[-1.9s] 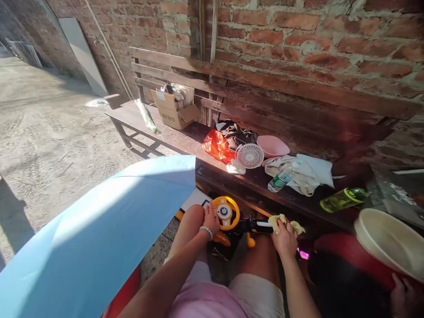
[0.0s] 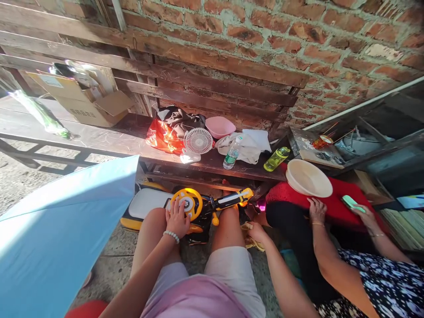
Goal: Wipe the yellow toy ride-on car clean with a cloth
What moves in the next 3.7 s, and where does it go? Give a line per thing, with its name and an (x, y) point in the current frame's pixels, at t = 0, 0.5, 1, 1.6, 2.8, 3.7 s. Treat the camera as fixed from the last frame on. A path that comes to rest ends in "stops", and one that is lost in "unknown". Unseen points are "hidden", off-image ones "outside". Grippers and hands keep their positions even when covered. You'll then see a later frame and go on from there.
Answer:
pale yellow cloth: (241, 188) (241, 186) (247, 186) (236, 193) (231, 204) (244, 200)

